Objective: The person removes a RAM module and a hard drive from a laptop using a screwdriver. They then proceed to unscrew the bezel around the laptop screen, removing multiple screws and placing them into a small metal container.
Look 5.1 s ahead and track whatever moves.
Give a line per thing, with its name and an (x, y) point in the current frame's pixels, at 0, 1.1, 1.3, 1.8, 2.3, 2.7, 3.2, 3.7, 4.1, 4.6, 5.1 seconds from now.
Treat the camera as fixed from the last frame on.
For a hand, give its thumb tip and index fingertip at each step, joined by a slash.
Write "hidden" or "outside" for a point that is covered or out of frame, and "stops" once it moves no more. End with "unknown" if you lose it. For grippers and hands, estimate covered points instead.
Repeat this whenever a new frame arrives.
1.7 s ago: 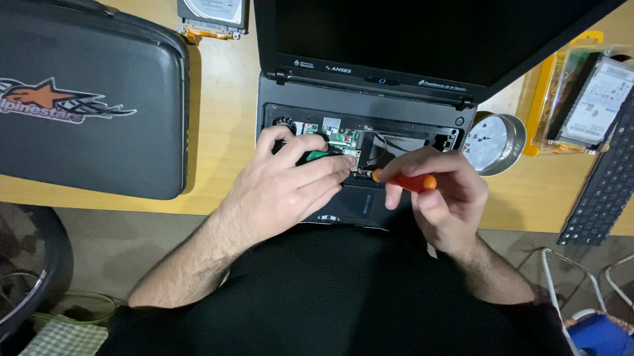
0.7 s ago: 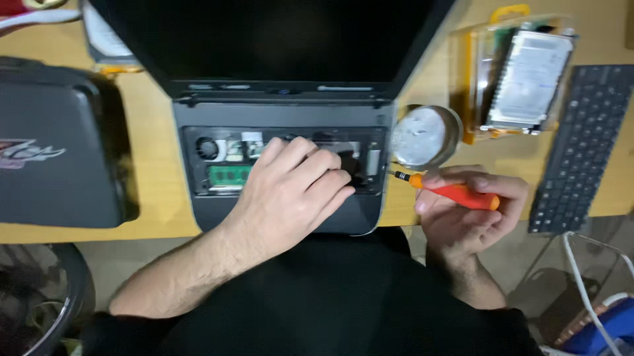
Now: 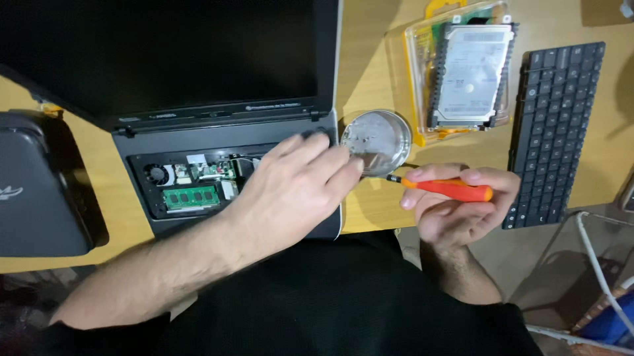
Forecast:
orange screwdriver: (436, 186) (261, 198) (263, 201) (272, 207) (323, 242) (398, 233) (497, 149) (470, 169) (476, 168) (463, 165) (461, 166)
small wireless card: (230, 189) (233, 190) (236, 190) (241, 193) (275, 214) (351, 199) (466, 108) (464, 107) (466, 98) (463, 95) (458, 94)
left hand: (333, 178)/(353, 163) (161, 185)/(152, 190) (163, 184)/(155, 189) (160, 183)/(154, 190) (264, 223)/(260, 198) (312, 225)/(316, 196) (322, 209)/(326, 193) (320, 208)/(324, 193) (318, 209)/(322, 194) (315, 209)/(320, 195) (311, 203)/(318, 196)
right hand: (493, 207)/(466, 184) (239, 202)/(240, 180) (246, 200)/(236, 177) (249, 203)/(244, 179) (274, 228)/(277, 206) (347, 223)/(367, 193) (453, 120)/(488, 109) (462, 132)/(465, 120) (472, 133)/(465, 116) (457, 130)/(455, 110) (454, 132)/(452, 112)

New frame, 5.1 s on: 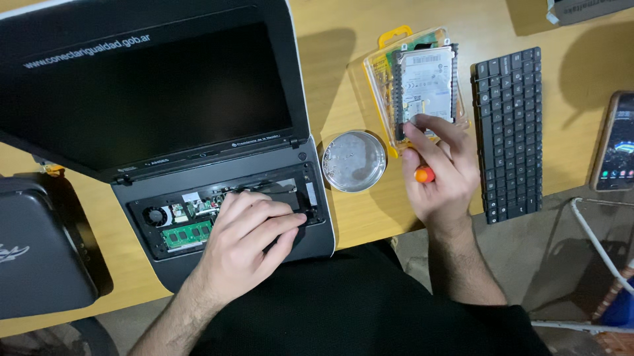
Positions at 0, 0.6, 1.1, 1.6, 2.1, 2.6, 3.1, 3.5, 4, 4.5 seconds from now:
orange screwdriver: (425, 174) (439, 208) (334, 230) (227, 223) (232, 226) (242, 237) (255, 229) (231, 237) (227, 231) (227, 224)
green RAM module: (187, 234) (187, 234) (187, 234) (187, 234) (183, 238) (185, 238) (176, 242) (180, 241) (184, 240) (178, 238)
left hand: (295, 226)/(301, 219) (293, 244)/(289, 238) (129, 230)/(130, 228) (146, 240)/(86, 207) (156, 241)/(109, 195) (152, 243)/(105, 195) (144, 245)/(147, 243) (144, 243)/(146, 243) (146, 242)/(148, 244) (140, 236)/(144, 240)
right hand: (414, 145)/(408, 128) (412, 186)/(413, 173) (337, 247)/(320, 214) (216, 239)/(208, 212) (218, 239)/(216, 217) (220, 243)/(236, 240) (230, 231)/(227, 236) (205, 238)/(199, 227) (217, 232)/(209, 226) (207, 227)/(204, 225)

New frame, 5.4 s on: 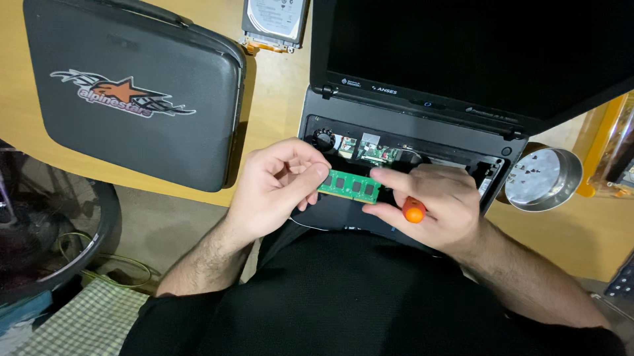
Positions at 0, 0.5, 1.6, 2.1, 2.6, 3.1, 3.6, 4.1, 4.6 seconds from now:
orange screwdriver: (414, 210) (430, 201) (524, 258) outside outside (572, 265) (513, 239) (490, 218) (468, 211)
green RAM module: (349, 186) (359, 181) (479, 237) outside outside stops
left hand: (320, 169)/(325, 167) (332, 192)/(333, 159) (454, 227)/(472, 211) (494, 239)/(522, 211) (496, 225)/(515, 211) (425, 226)/(386, 233) (296, 136)/(297, 131) (295, 141)/(303, 133) (305, 140)/(307, 132)
right hand: (376, 200)/(376, 171) (384, 195)/(387, 166) (487, 245)/(495, 246) outside outside (549, 257)/(521, 237) (470, 219)/(463, 207) (455, 202)/(474, 187) (433, 205)/(449, 191)

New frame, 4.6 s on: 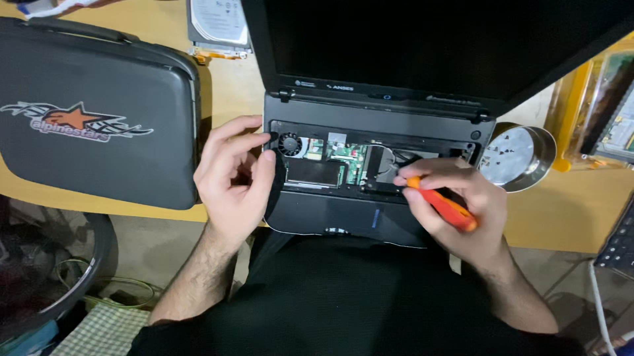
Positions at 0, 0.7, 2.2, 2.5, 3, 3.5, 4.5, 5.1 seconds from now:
orange screwdriver: (439, 202) (533, 210) (519, 211) (437, 191) (396, 189) (376, 198) (387, 189) (519, 220)
left hand: (267, 147)/(267, 139) (263, 143)/(264, 139) (264, 144)/(267, 141) (261, 147)/(264, 143) (255, 145)/(258, 141) (252, 167)/(253, 146) (255, 162)/(259, 154) (264, 164)/(272, 148)
right hand: (405, 199)/(418, 183) (494, 202)/(559, 198) (501, 195)/(505, 188) (420, 201)/(431, 186) (384, 195)/(386, 187) (363, 203)/(370, 192) (376, 196)/(400, 178) (499, 211)/(508, 198)

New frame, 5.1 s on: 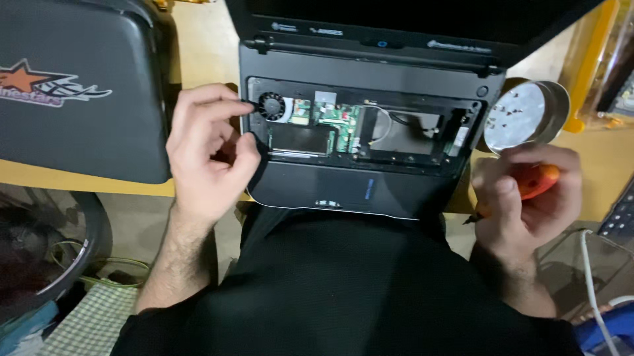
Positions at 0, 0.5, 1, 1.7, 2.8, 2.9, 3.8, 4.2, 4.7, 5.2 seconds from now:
orange screwdriver: (525, 186) (536, 180) (520, 155) (529, 104) (545, 205) (555, 201) (520, 156) (526, 94) (498, 184) (295, 151)
round metal tin: (527, 117) (527, 117) (533, 96) (558, 45) (564, 165) (575, 163) (620, 160) stops
grey laptop: (378, 57) (378, 57) (378, 57) (378, 57) (376, 53) (373, 54) (376, 61) (373, 68) (383, 76) (388, 72)
left hand: (241, 130)/(248, 110) (241, 140)/(241, 93) (256, 137)/(268, 119) (252, 74)/(239, 56) (252, 35)/outside (248, 38)/outside (243, 40)/outside (230, 44)/(240, 8) (270, 74)/(247, 13) (247, 73)/(252, 30)
right hand: (504, 177)/(514, 162) (513, 181)/(509, 168) (496, 136)/(509, 136) (507, 92)/(525, 101) (518, 199)/(544, 206) (526, 193)/(553, 206) (490, 154)/(501, 134) (499, 90)/(509, 63) (510, 190)/(475, 163) (294, 208)/(276, 157)

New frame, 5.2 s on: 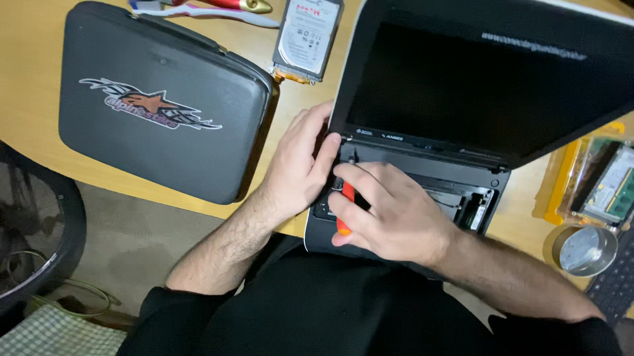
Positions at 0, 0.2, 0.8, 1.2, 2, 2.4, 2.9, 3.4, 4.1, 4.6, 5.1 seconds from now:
orange screwdriver: (347, 196) (344, 190) (342, 192) (342, 190) (348, 186) (346, 188) (347, 182) (348, 182) (350, 188) stops
left hand: (335, 133)/(342, 107) (333, 133)/(342, 107) (329, 131)/(342, 112) (328, 132)/(342, 111) (330, 128)/(345, 107) (332, 129)/(345, 106) (333, 128)/(346, 106) (333, 129)/(345, 107) (347, 139)/(345, 106) stops
right hand: (332, 243)/(335, 197) (327, 231)/(332, 191) (327, 234)/(335, 189) (327, 232)/(332, 188) (336, 225)/(340, 201) (333, 227)/(341, 206) (337, 226)/(328, 201) (333, 232)/(334, 201) (334, 232)/(336, 201) (337, 226)/(327, 200) (333, 239)/(341, 195)

